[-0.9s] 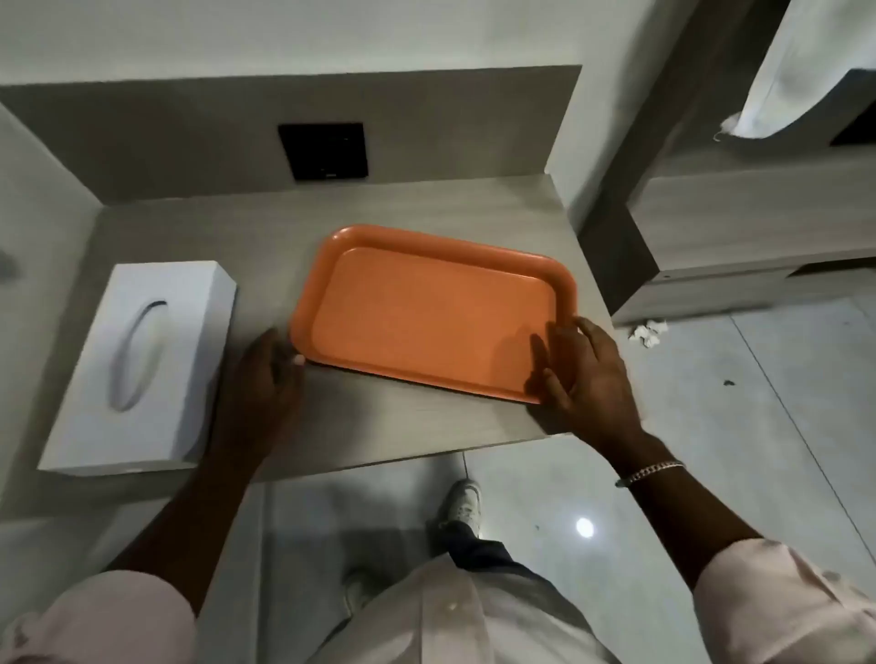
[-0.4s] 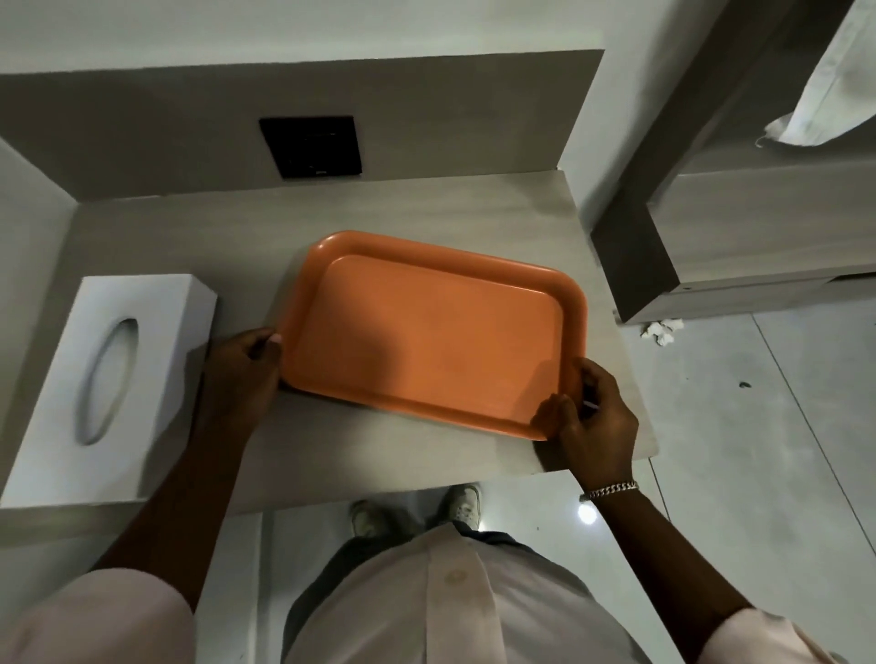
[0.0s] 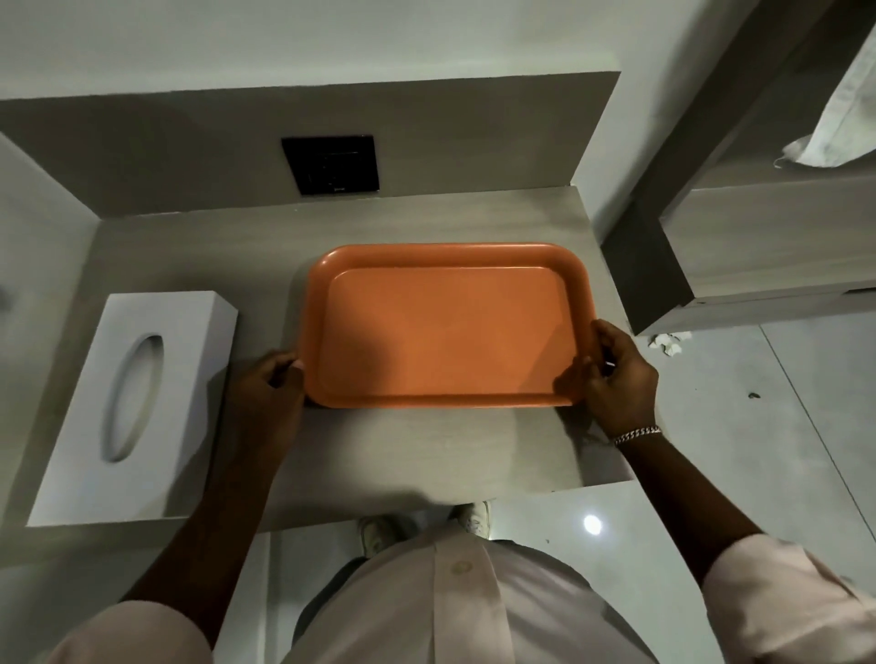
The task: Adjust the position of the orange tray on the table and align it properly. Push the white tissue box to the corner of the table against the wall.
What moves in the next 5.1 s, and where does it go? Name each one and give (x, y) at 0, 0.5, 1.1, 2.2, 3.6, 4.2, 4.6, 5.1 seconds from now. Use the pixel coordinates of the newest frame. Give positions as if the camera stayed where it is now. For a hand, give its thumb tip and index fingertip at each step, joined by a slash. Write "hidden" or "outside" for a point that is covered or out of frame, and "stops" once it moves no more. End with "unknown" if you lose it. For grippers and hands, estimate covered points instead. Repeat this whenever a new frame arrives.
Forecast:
orange plastic tray: (449, 326) (445, 318) (446, 315) (435, 247) (425, 256) stops
white tissue box: (137, 401) (137, 401) (137, 401) (137, 401) (145, 392) (110, 352) (80, 360) (99, 353)
left hand: (300, 366)/(307, 357) (311, 360)/(308, 350) (426, 450)/(410, 387) (413, 365)/(397, 314) (202, 409)/(82, 369) (174, 363)/(57, 324) (136, 430)/(59, 398) (172, 462)/(82, 427)
right hand: (592, 360)/(600, 325) (573, 335)/(590, 313) (466, 428)/(474, 372) (451, 346)/(464, 297) (251, 441)/(249, 376) (255, 443)/(255, 381) (184, 425)/(160, 354) (222, 398)/(118, 366)

